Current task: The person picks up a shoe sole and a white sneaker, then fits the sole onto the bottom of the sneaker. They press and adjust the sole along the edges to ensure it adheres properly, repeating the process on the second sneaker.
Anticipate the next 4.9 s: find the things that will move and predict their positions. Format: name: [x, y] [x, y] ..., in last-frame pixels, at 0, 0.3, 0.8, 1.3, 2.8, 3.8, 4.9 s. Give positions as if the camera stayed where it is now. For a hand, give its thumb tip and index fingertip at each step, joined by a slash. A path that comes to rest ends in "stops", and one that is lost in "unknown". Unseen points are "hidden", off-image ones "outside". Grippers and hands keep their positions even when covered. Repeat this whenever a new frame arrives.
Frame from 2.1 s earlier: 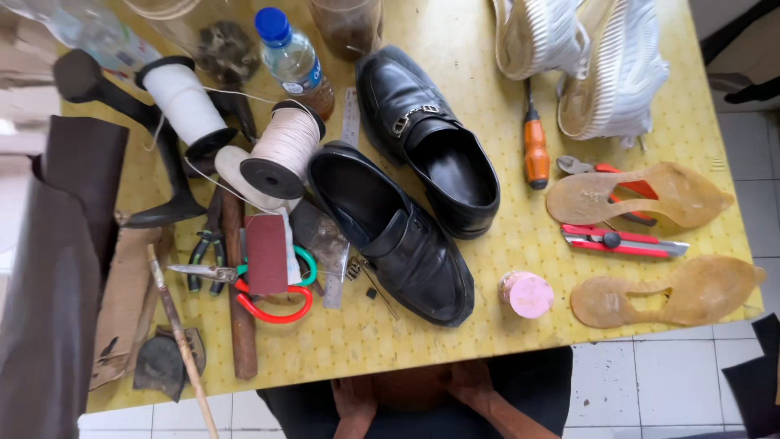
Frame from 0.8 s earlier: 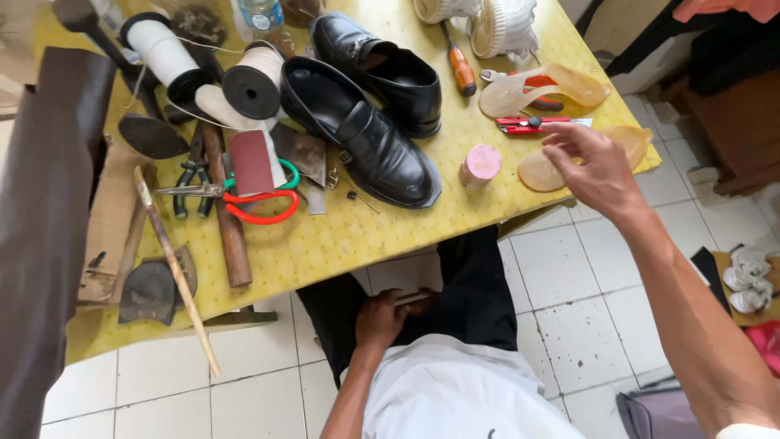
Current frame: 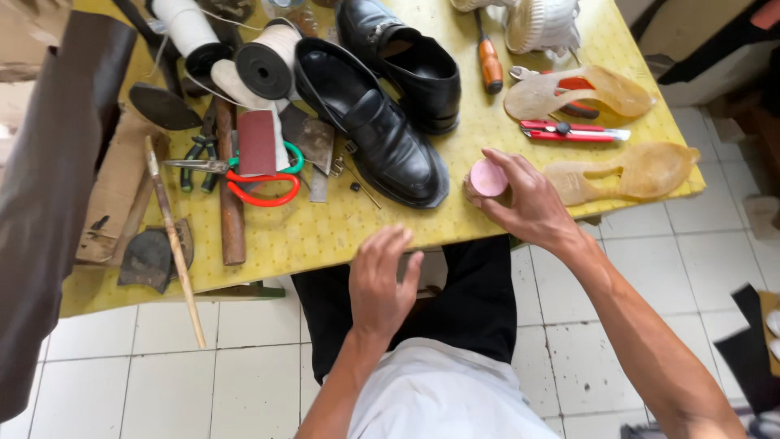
amber rubber shoe sole: [581, 91] [581, 91] [581, 91] [556, 101] [544, 124] [600, 105] [650, 179]
white sneaker: [478, 4] [478, 4] [478, 4] [478, 4] [478, 4] outside [227, 219]
small jar with pink lid: [486, 180] [482, 166] [493, 153] stops
left hand: [423, 264]/[414, 242] [443, 213]/[434, 170] [385, 147]/[363, 105] [391, 136]/[371, 105] [500, 123]/[516, 112] outside [362, 289]/[349, 253]
right hand: [480, 212]/[485, 158] [477, 195]/[484, 140] [526, 172]/[542, 122] [572, 130]/[548, 83] [600, 143]/[602, 76] [611, 119]/[601, 118] [648, 206]/[625, 206]

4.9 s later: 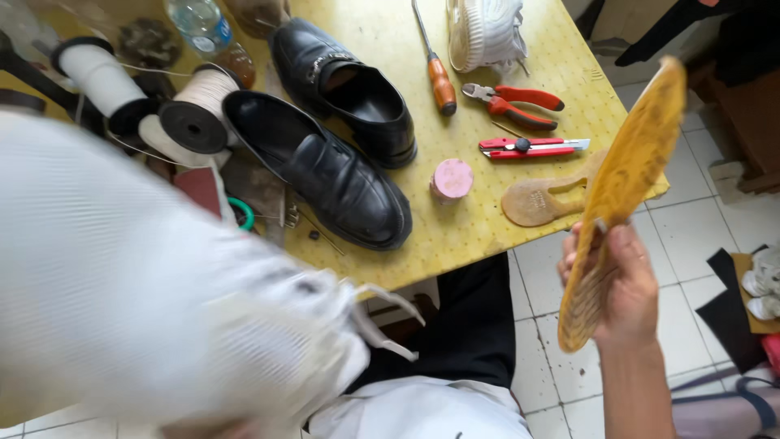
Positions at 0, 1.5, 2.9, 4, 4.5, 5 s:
amber rubber shoe sole: [615, 201] [508, 227] [381, 329] [371, 365] [368, 359] [371, 357]
white sneaker: [171, 293] [270, 234] [242, 307] [250, 337] stops
left hand: [330, 350]/[312, 310] [324, 263]/[267, 221] [296, 342]/[325, 281] outside/[340, 344] [322, 437]/[336, 346] [326, 418]/[333, 347]
right hand: [617, 232]/[593, 231] [489, 252]/[474, 232] [413, 330]/[406, 315] [411, 345]/[410, 331] stops

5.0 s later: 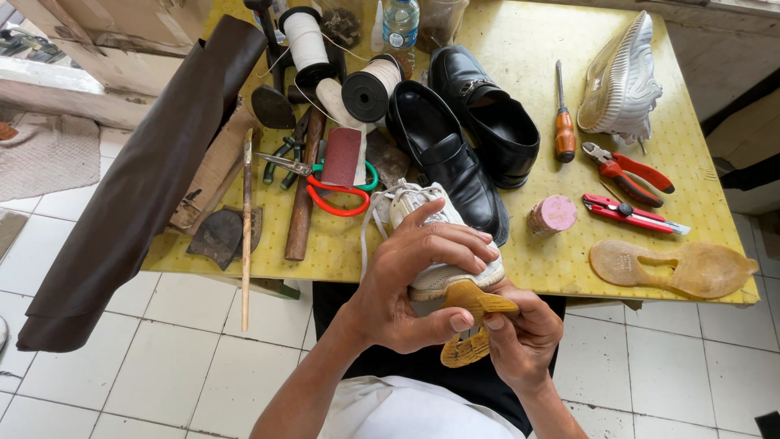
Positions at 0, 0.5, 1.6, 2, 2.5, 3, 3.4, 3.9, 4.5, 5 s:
amber rubber shoe sole: [475, 316] [472, 315] [462, 303] [405, 279] [384, 254] [376, 246] [374, 238] [366, 231] [372, 215] [355, 227]
white sneaker: [439, 240] [437, 239] [446, 234] [424, 207] [407, 196] [395, 196] [393, 192] [383, 187] [383, 174] [363, 191]
left hand: [471, 324]/[475, 282] [472, 321]/[475, 283] [452, 288]/[454, 266] [373, 240]/[381, 223] [334, 216]/[344, 201] [322, 213]/[329, 198] [317, 211]/[323, 197] [308, 206]/[310, 192] [329, 183]/[326, 165] [271, 199]/[269, 187]
right hand: [495, 325]/[491, 315] [493, 325]/[493, 313] [475, 321]/[473, 311] [439, 301]/[440, 287] [412, 268]/[427, 248] [410, 257]/[417, 225] [408, 248]/[414, 224] [403, 234]/[409, 213] [402, 217]/[405, 199] [407, 264]/[411, 224]

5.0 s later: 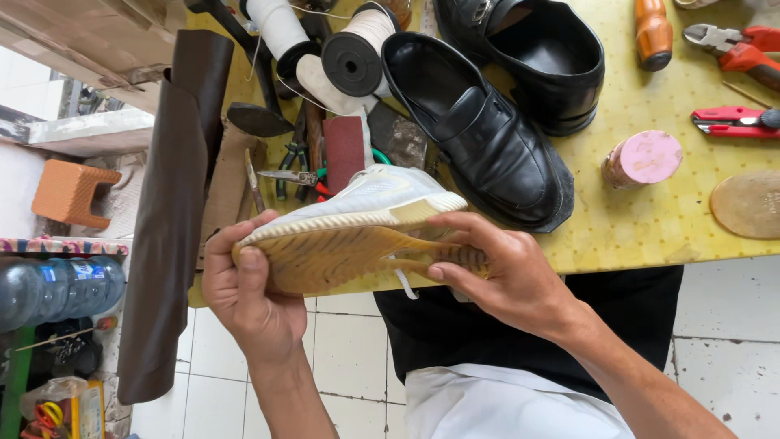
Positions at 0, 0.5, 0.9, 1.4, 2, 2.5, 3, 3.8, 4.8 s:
amber rubber shoe sole: [360, 255] [353, 253] [355, 261] [356, 267] [357, 269] [358, 244] [358, 268] [374, 286] [443, 336]
white sneaker: [360, 207] [359, 204] [358, 211] [364, 222] [370, 227] [356, 207] [366, 227] [374, 247] [425, 285]
left hand: [251, 257]/[252, 237] [222, 261]/[224, 244] [218, 279]/[221, 263] [236, 283]/[239, 269] [245, 289]/[248, 275] [239, 272]/[243, 260] [252, 295]/[249, 285] [276, 313]/[264, 300] [427, 355]/[408, 236]
right hand: [435, 278]/[431, 228] [460, 260]/[467, 240] [477, 265]/[482, 253] [474, 254]/[480, 250] [467, 256]/[477, 256] [465, 224]/[471, 229] [465, 253]/[475, 253] [468, 259]/[478, 260] [456, 313]/[464, 306]

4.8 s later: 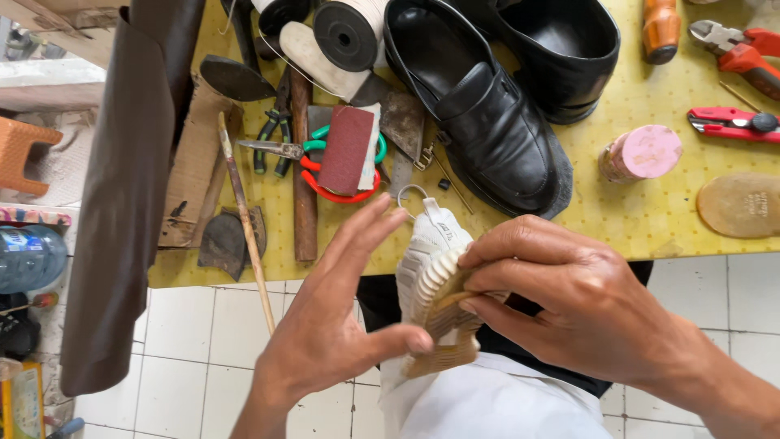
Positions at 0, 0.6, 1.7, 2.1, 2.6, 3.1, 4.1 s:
amber rubber shoe sole: [448, 329] [491, 391] [493, 376] [499, 379] [508, 373] [511, 374] [516, 377]
white sneaker: [430, 274] [470, 336] [475, 329] [482, 333] [492, 330] [492, 332] [500, 335]
left hand: [432, 350]/[410, 221] [468, 304]/[480, 281] [462, 307]/[466, 284] [455, 352]/[485, 328] [513, 390]/[497, 327] [506, 377]/[497, 328] [506, 383]/[498, 334]
right hand: [464, 306]/[471, 298] [488, 370]/[490, 351] [504, 369]/[511, 341] [515, 373]/[521, 356] [520, 372]/[537, 357] [524, 367]/[535, 356] [538, 367]/[551, 368]

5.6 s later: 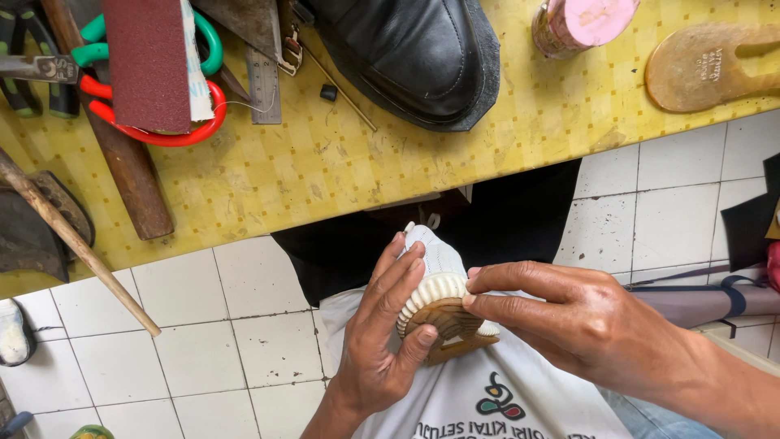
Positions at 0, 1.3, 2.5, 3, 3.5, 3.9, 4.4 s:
amber rubber shoe sole: [448, 329] [445, 326] [428, 334] [469, 349] [469, 327] [469, 321] [476, 323]
white sneaker: [434, 280] [410, 280] [411, 311] [430, 331] [427, 313] [426, 307] [432, 306]
left hand: [429, 331]/[420, 272] [420, 318]/[410, 269] [400, 289]/[370, 254] [440, 358]/[420, 285] [446, 324]/[436, 283] [447, 317]/[435, 282] [454, 323]/[447, 290]
right hand: [505, 328]/[478, 309] [445, 295]/[413, 260] [451, 296]/[439, 217] [497, 296]/[476, 243] [474, 324]/[478, 236] [470, 324]/[477, 232] [474, 313]/[476, 223]

